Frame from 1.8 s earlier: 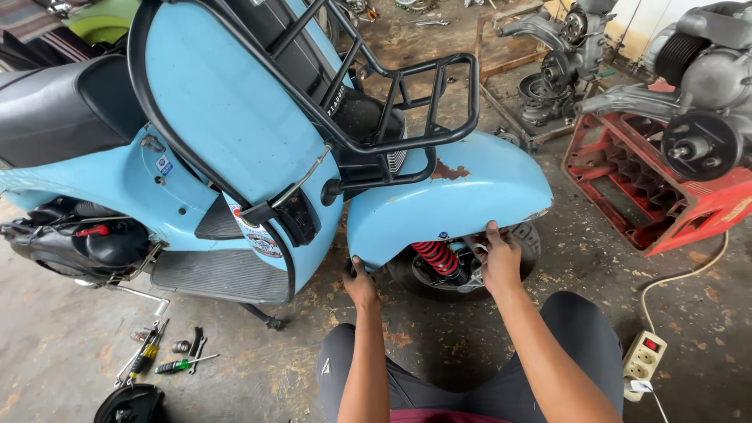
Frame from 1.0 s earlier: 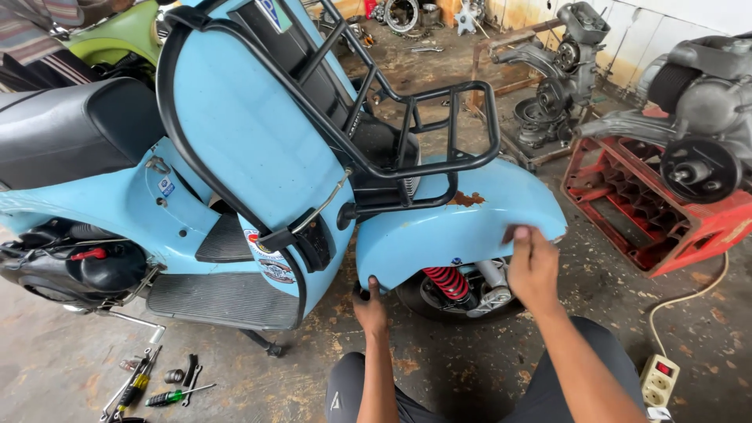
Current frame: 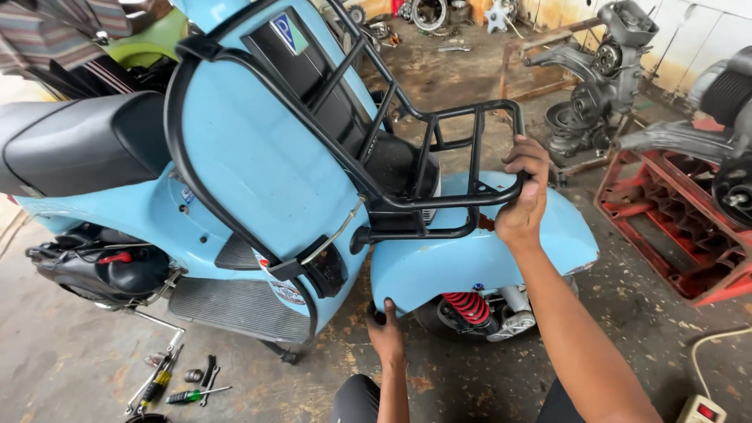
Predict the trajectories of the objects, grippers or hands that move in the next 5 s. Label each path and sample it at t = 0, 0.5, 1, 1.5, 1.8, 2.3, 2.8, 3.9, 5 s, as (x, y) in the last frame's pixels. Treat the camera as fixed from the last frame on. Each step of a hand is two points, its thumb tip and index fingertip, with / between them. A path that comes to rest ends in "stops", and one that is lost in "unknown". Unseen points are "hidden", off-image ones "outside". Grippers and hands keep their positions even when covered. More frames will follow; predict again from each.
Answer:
light blue scooter: (308, 206) (313, 209) (311, 207) (320, 197) (320, 199) (313, 197) (312, 197) (309, 190) (308, 190)
right hand: (537, 182)/(507, 171) (535, 181)/(507, 172) (533, 182)/(509, 168) (538, 282)/(529, 288) (525, 282)/(522, 287) (521, 279)/(513, 289) (519, 280)/(512, 288) (525, 274)/(514, 286) (527, 265)/(521, 270)

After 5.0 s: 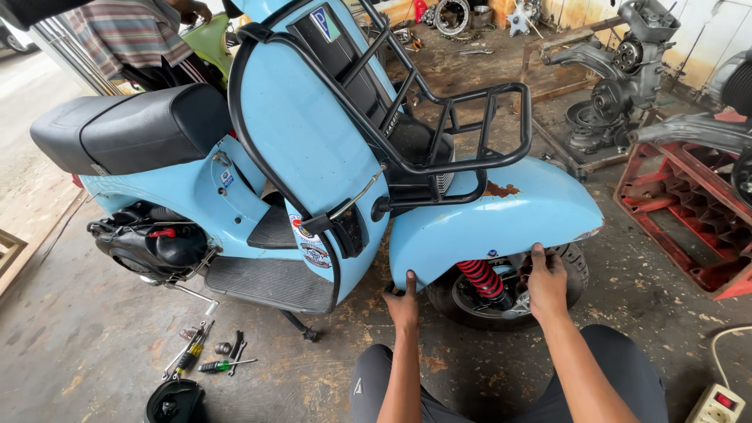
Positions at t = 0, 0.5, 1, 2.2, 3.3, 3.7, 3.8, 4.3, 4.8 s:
light blue scooter: (335, 176) (335, 175) (335, 173) (332, 173) (319, 170) (312, 174) stops
left hand: (409, 272)/(392, 286) (413, 272)/(392, 285) (411, 271)/(392, 286) (411, 273)/(393, 287) (411, 277)/(393, 289) (412, 279)/(388, 293) (409, 284)/(389, 294) (435, 285)/(388, 286) (436, 283)/(392, 286)

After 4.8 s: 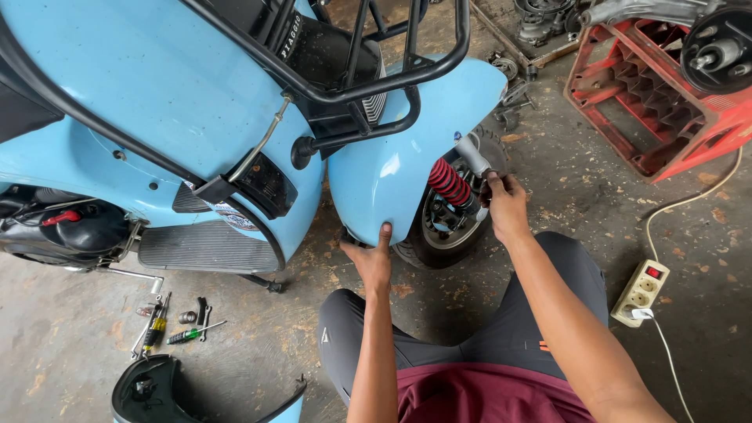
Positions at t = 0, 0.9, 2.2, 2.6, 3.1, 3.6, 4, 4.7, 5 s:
light blue scooter: (215, 118) (214, 120) (206, 120) (209, 127) (229, 128) (178, 76) stops
left hand: (391, 222)/(345, 231) (389, 222)/(344, 232) (389, 228)/(347, 230) (374, 232)/(341, 240) (448, 266)/(446, 262) (460, 168)/(525, 183) (477, 139)/(573, 192) (206, 238)/(272, 258) outside/(113, 222)
right hand: (493, 172)/(487, 179) (491, 178)/(484, 183) (473, 171)/(475, 157) (468, 181)/(471, 170) (487, 200)/(473, 199) (545, 182)/(533, 180) (585, 256)/(587, 266) (278, 165)/(349, 249) (95, 91)/(151, 197)

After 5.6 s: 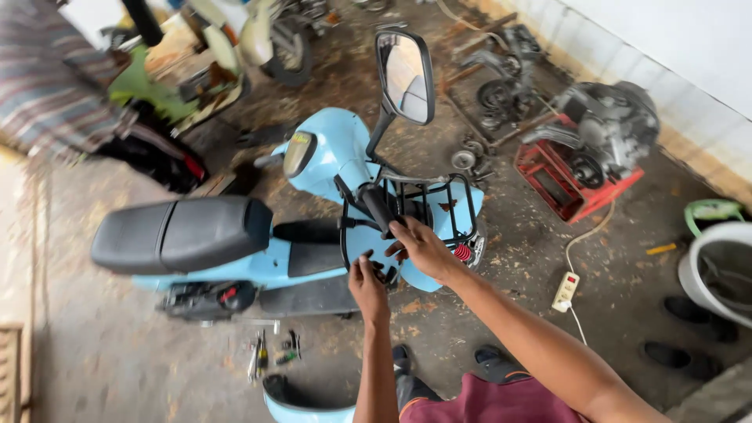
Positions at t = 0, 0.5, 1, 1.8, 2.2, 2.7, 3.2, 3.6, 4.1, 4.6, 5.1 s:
light blue scooter: (355, 241) (351, 231) (345, 234) (345, 228) (342, 227) (339, 228) (337, 236) (347, 256) (347, 256) (347, 256) hidden
left hand: (363, 257)/(374, 253) (345, 209)/(369, 215) (339, 201)/(365, 208) (345, 201)/(370, 207) (337, 199)/(358, 210) (333, 201)/(356, 212) (336, 207)/(364, 213) (400, 293)/(406, 303) (468, 413)/outside outside (443, 377)/(438, 377)
right hand: (393, 225)/(388, 225) (378, 220)/(376, 235) (371, 236)/(384, 221) (369, 228)/(377, 211) (370, 228)/(383, 223) (371, 233)/(378, 225) (382, 229)/(398, 221) (453, 310)/(442, 312) outside outside outside

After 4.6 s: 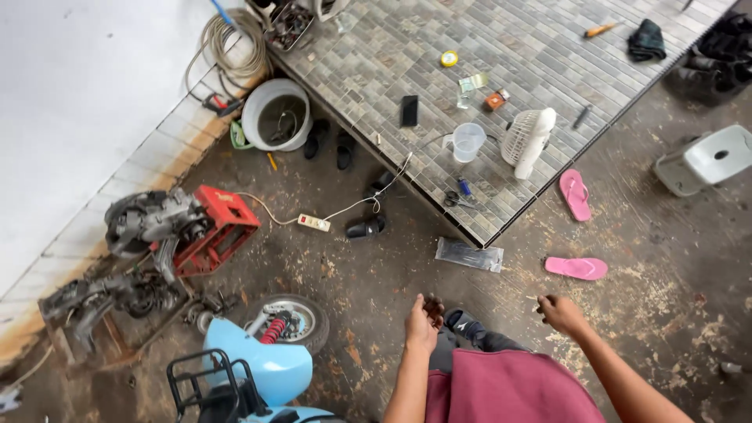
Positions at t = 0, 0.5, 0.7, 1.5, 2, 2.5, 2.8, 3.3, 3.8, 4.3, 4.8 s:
dark plaid cloth: (646, 41) (646, 41) (646, 41) (646, 41) (646, 41) (646, 41) (646, 41) (646, 41) (646, 41) (535, 62) (559, 82)
left hand: (418, 297)/(429, 297) (405, 327)/(409, 331) (414, 324)/(408, 328) (508, 293)/(504, 294) (456, 264)/(447, 270) (518, 243)/(509, 246) (519, 225)/(511, 227) (507, 226)/(506, 231) (522, 182)/(518, 185) (533, 136)/(524, 133) (549, 138)/(558, 134)
right hand: (538, 297)/(538, 306) (468, 343)/(471, 337) (482, 345)/(484, 340) (579, 339)/(576, 337) (575, 329)/(570, 330) (582, 260)/(579, 261) (600, 243)/(596, 244) (623, 210)/(621, 213) (573, 174)/(570, 180) (555, 149)/(553, 151) (576, 143)/(582, 143)

